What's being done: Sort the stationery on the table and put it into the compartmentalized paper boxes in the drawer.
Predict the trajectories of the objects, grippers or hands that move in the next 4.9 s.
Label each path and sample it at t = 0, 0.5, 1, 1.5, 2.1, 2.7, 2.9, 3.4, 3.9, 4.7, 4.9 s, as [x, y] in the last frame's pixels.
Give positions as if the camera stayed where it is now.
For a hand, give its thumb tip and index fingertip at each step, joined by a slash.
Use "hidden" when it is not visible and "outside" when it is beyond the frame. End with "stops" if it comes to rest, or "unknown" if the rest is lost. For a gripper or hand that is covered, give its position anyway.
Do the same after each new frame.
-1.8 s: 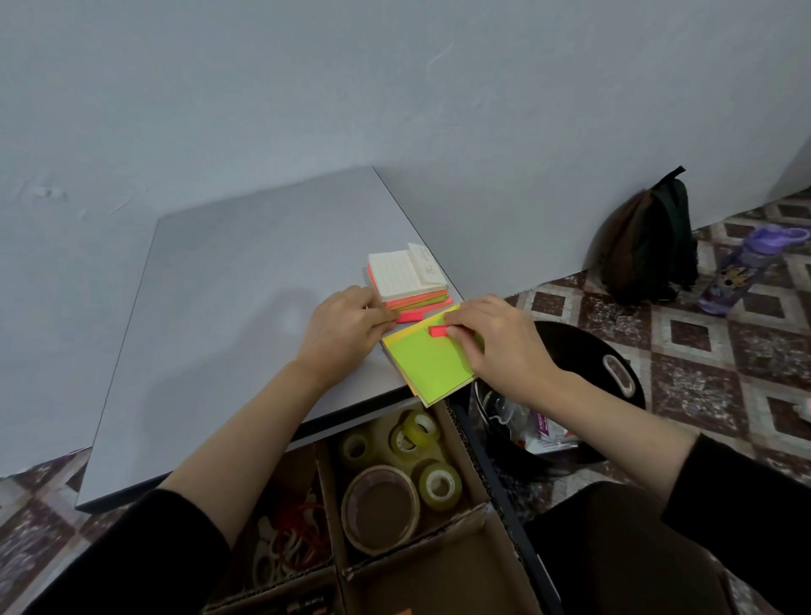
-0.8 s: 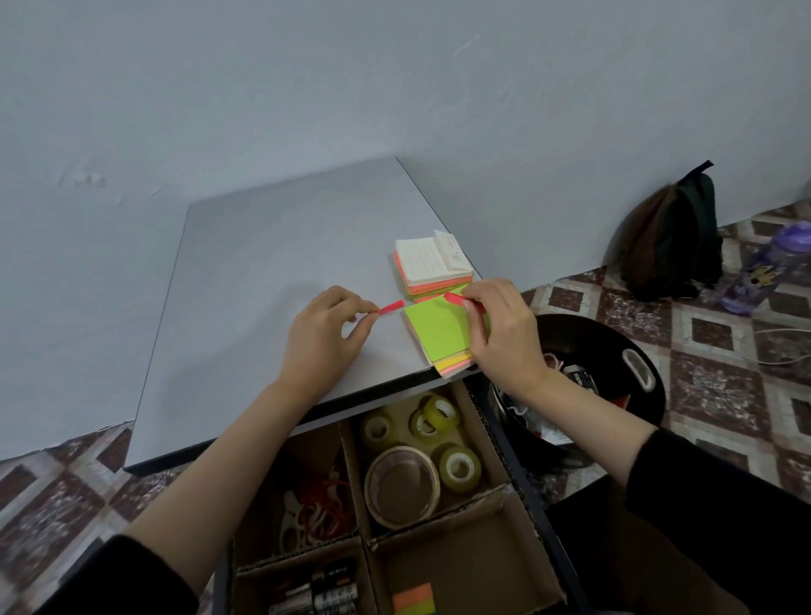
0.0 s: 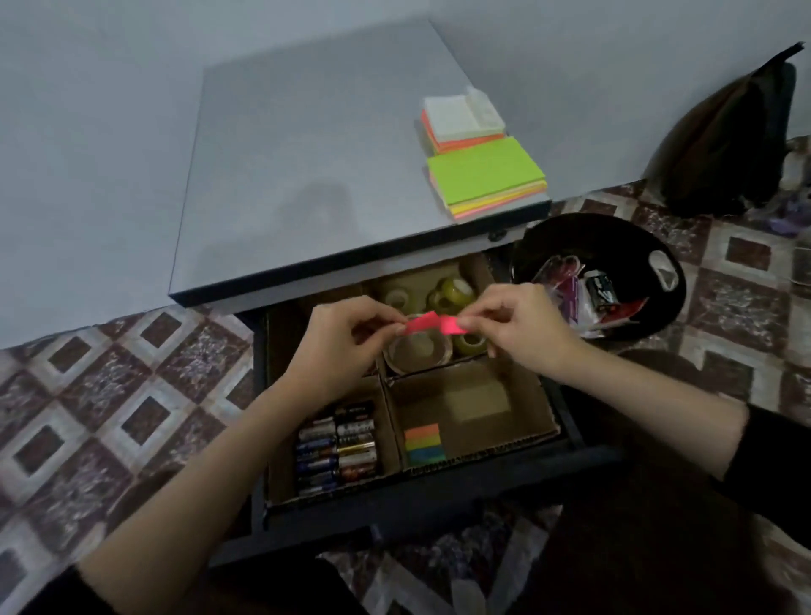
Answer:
pink page marker strip: [452, 326] [411, 414] [408, 420] [411, 421] [414, 421] stops
pink page marker strip: [421, 322] [391, 347] stops
left hand: [401, 328]/[412, 318] [379, 353]/[386, 344] stops
right hand: [458, 318]/[455, 320] [420, 407]/[415, 406] [440, 434]/[431, 426] [433, 422]/[424, 419] [424, 413]/[411, 417] [426, 410]/[405, 410] [420, 405]/[405, 405] [421, 409]/[412, 414] [444, 402]/[425, 396] [446, 397]/[429, 401] [454, 397]/[438, 404]

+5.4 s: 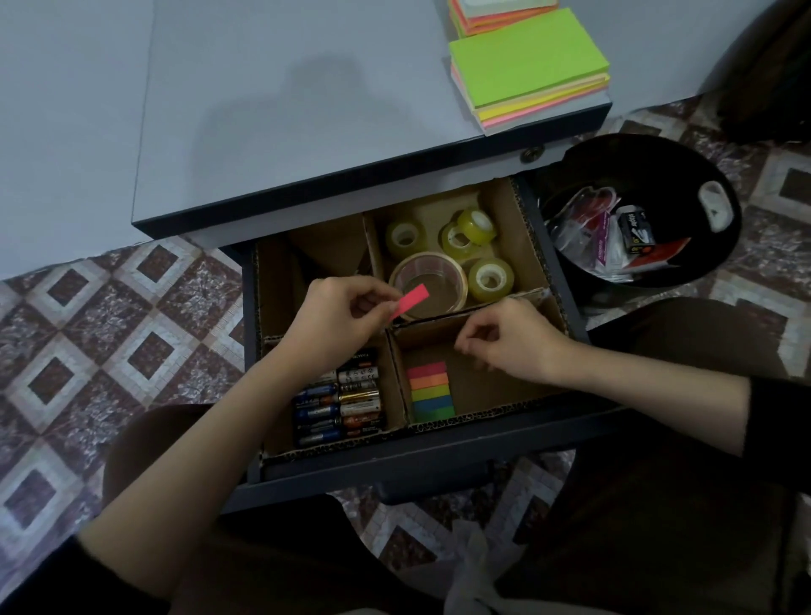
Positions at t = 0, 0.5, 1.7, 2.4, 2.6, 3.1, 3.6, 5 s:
pink page marker strip: [411, 299] [444, 359] [453, 366] hidden hidden hidden [430, 372] [430, 372]
left hand: [396, 304]/[409, 293] [416, 337]/[428, 340] [431, 351]/[441, 350] [442, 356]/[465, 342] [436, 356]/[457, 344] [436, 360]/[455, 345] [463, 294]/[471, 290] [541, 108]/outside
right hand: [461, 340]/[454, 348] [506, 256]/[504, 264] [510, 256]/[508, 265] [511, 256]/[511, 264] [511, 256]/[511, 264] [512, 256]/[508, 263] [533, 220]/[518, 215] [656, 16]/[651, 30]

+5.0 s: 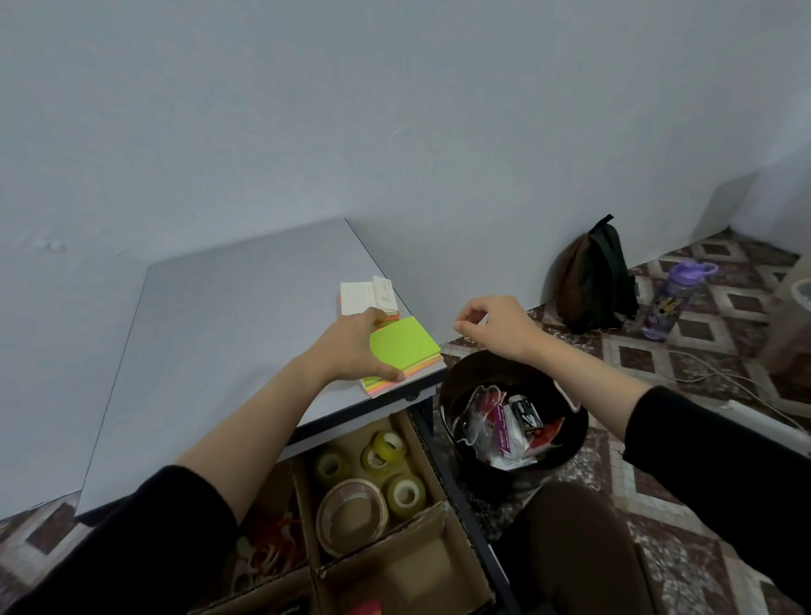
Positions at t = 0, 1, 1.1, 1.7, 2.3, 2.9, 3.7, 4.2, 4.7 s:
large green sticky note pad: [399, 346] [321, 359] [318, 365] [311, 398] outside [425, 578] [439, 588] [360, 602] [360, 602]
large yellow sticky note pad: hidden [394, 355] [393, 356] [394, 344] [374, 460] [361, 475] [367, 470] [419, 568] [423, 590]
left hand: [405, 375]/[386, 311] [326, 389]/[296, 338] [322, 395]/[294, 344] [323, 439]/[297, 371] outside/[400, 582] [433, 613]/[418, 561] [428, 599]/[445, 557] [304, 533]/[307, 506] [326, 519]/[312, 477]
right hand: [455, 322]/[457, 326] [411, 370]/[388, 319] [416, 373]/[389, 318] [408, 371]/[408, 322] [397, 480]/[375, 457] [377, 489]/[360, 463] [384, 490]/[369, 460] [430, 590]/[408, 559] outside/[406, 568]

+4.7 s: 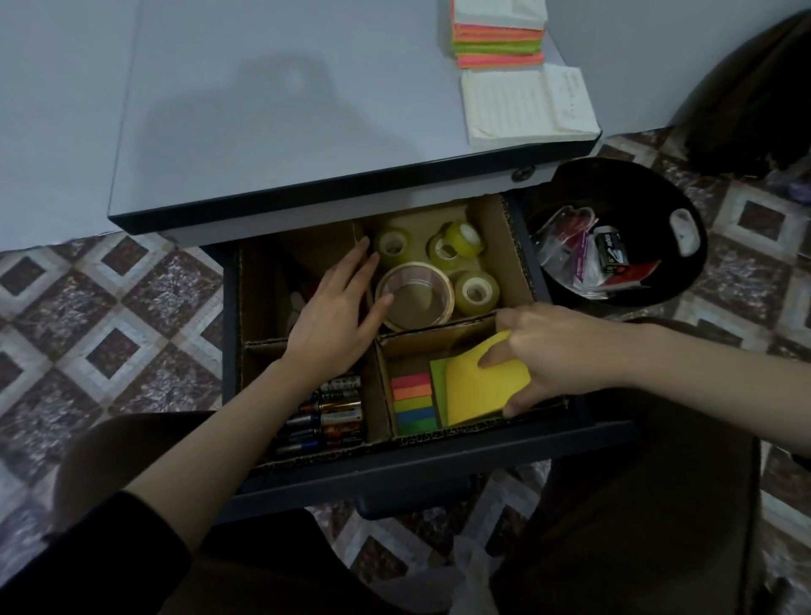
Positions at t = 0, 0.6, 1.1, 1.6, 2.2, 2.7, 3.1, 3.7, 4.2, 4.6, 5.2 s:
large yellow sticky note pad: [487, 380] [478, 385] [472, 385] [473, 396] [474, 387] [463, 398] [462, 397] [477, 396] [514, 387] stops
large white lined notepad: [528, 104] [528, 104] [528, 104] [528, 104] [528, 104] [528, 104] [528, 104] [528, 104] [528, 104] [543, 103] [457, 150]
left hand: [392, 294]/[377, 248] [391, 293]/[378, 250] [389, 292]/[376, 251] [391, 295]/[378, 253] [390, 292]/[378, 253] [391, 292]/[379, 256] [389, 291]/[378, 254] [392, 293]/[384, 254] [460, 199]/[465, 181] [542, 152]/[542, 59] [453, 196]/[455, 85]
right hand: [490, 409]/[468, 358] [504, 351]/[464, 335] [494, 347]/[479, 354] [491, 359]/[462, 371] [497, 350]/[484, 360] [442, 353]/[420, 349] [463, 370]/[447, 370] [460, 364]/[442, 352] [530, 195]/[519, 200] [593, 71]/[582, 74] [531, 40]/outside

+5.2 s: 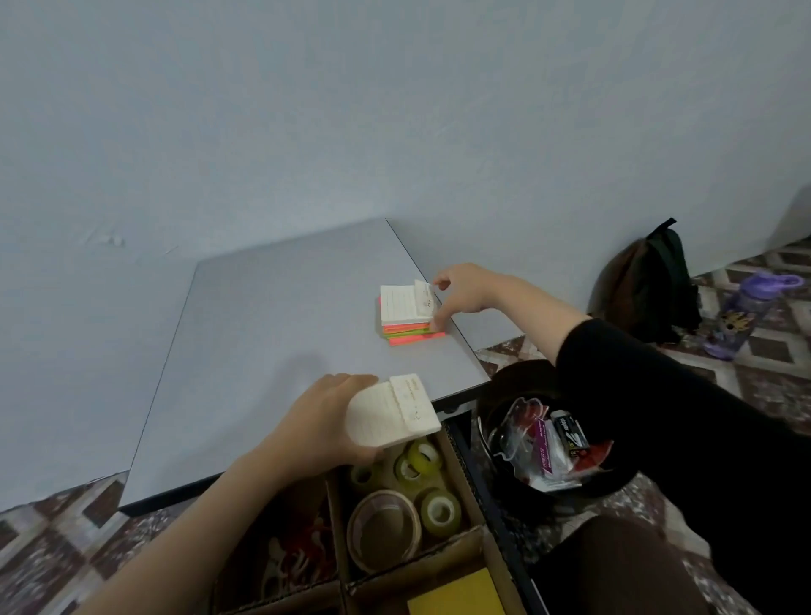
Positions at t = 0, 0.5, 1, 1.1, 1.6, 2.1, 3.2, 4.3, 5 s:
large white lined notepad: [390, 411] [376, 442] outside [459, 594] outside outside outside stops
small white lined notepad: [409, 302] [412, 296] [432, 461] [435, 478] [421, 495] [426, 508] outside outside [469, 597]
left hand: [391, 447]/[384, 367] [384, 493]/[371, 407] outside/[460, 614] outside/[460, 589] outside/[476, 586] [425, 609]/[416, 569] [377, 545]/[380, 527] [381, 554]/[384, 543] [385, 346]/[383, 322]
right hand: [431, 328]/[437, 293] [415, 323]/[429, 283] [455, 499]/[436, 458] [451, 512]/[435, 472] [433, 522]/[418, 483] [441, 537]/[422, 495] outside/[438, 592] [456, 592]/[424, 586] [443, 343]/[453, 346]

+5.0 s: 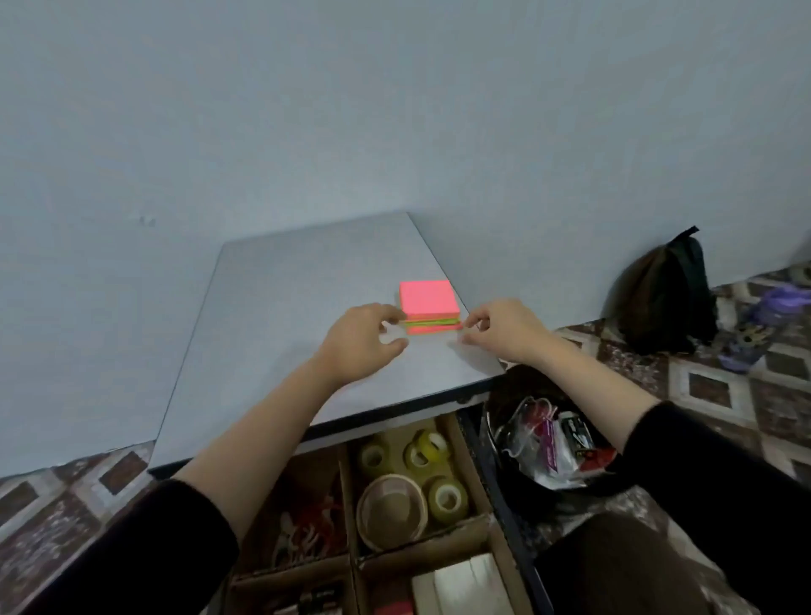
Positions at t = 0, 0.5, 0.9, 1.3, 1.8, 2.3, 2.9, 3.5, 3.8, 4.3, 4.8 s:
pink square sticky note pad: [428, 298] [434, 296] [423, 294] [363, 355] [361, 368] [417, 576] [467, 602] outside outside hidden hidden
pink square sticky note pad: hidden hidden [445, 305] [426, 301] [426, 294] [440, 417] [438, 501] [452, 524] [458, 592] [459, 607] [472, 608]
left hand: [405, 333]/[403, 311] [430, 322]/[420, 277] [430, 325]/[413, 273] [375, 387]/[358, 337] [375, 403]/[360, 345] outside/[431, 518] outside/[467, 567] [422, 591]/[441, 568] [365, 545]/[376, 517] [374, 543]/[375, 516] [367, 545]/[374, 521]
right hand: [460, 335]/[470, 338] [462, 348]/[467, 316] [456, 346]/[476, 306] [438, 326]/[438, 275] [433, 310]/[434, 269] [458, 440]/[441, 403] [446, 518]/[434, 487] [462, 544]/[441, 508] outside/[443, 563] [452, 568]/[401, 566] [446, 585]/[415, 560]

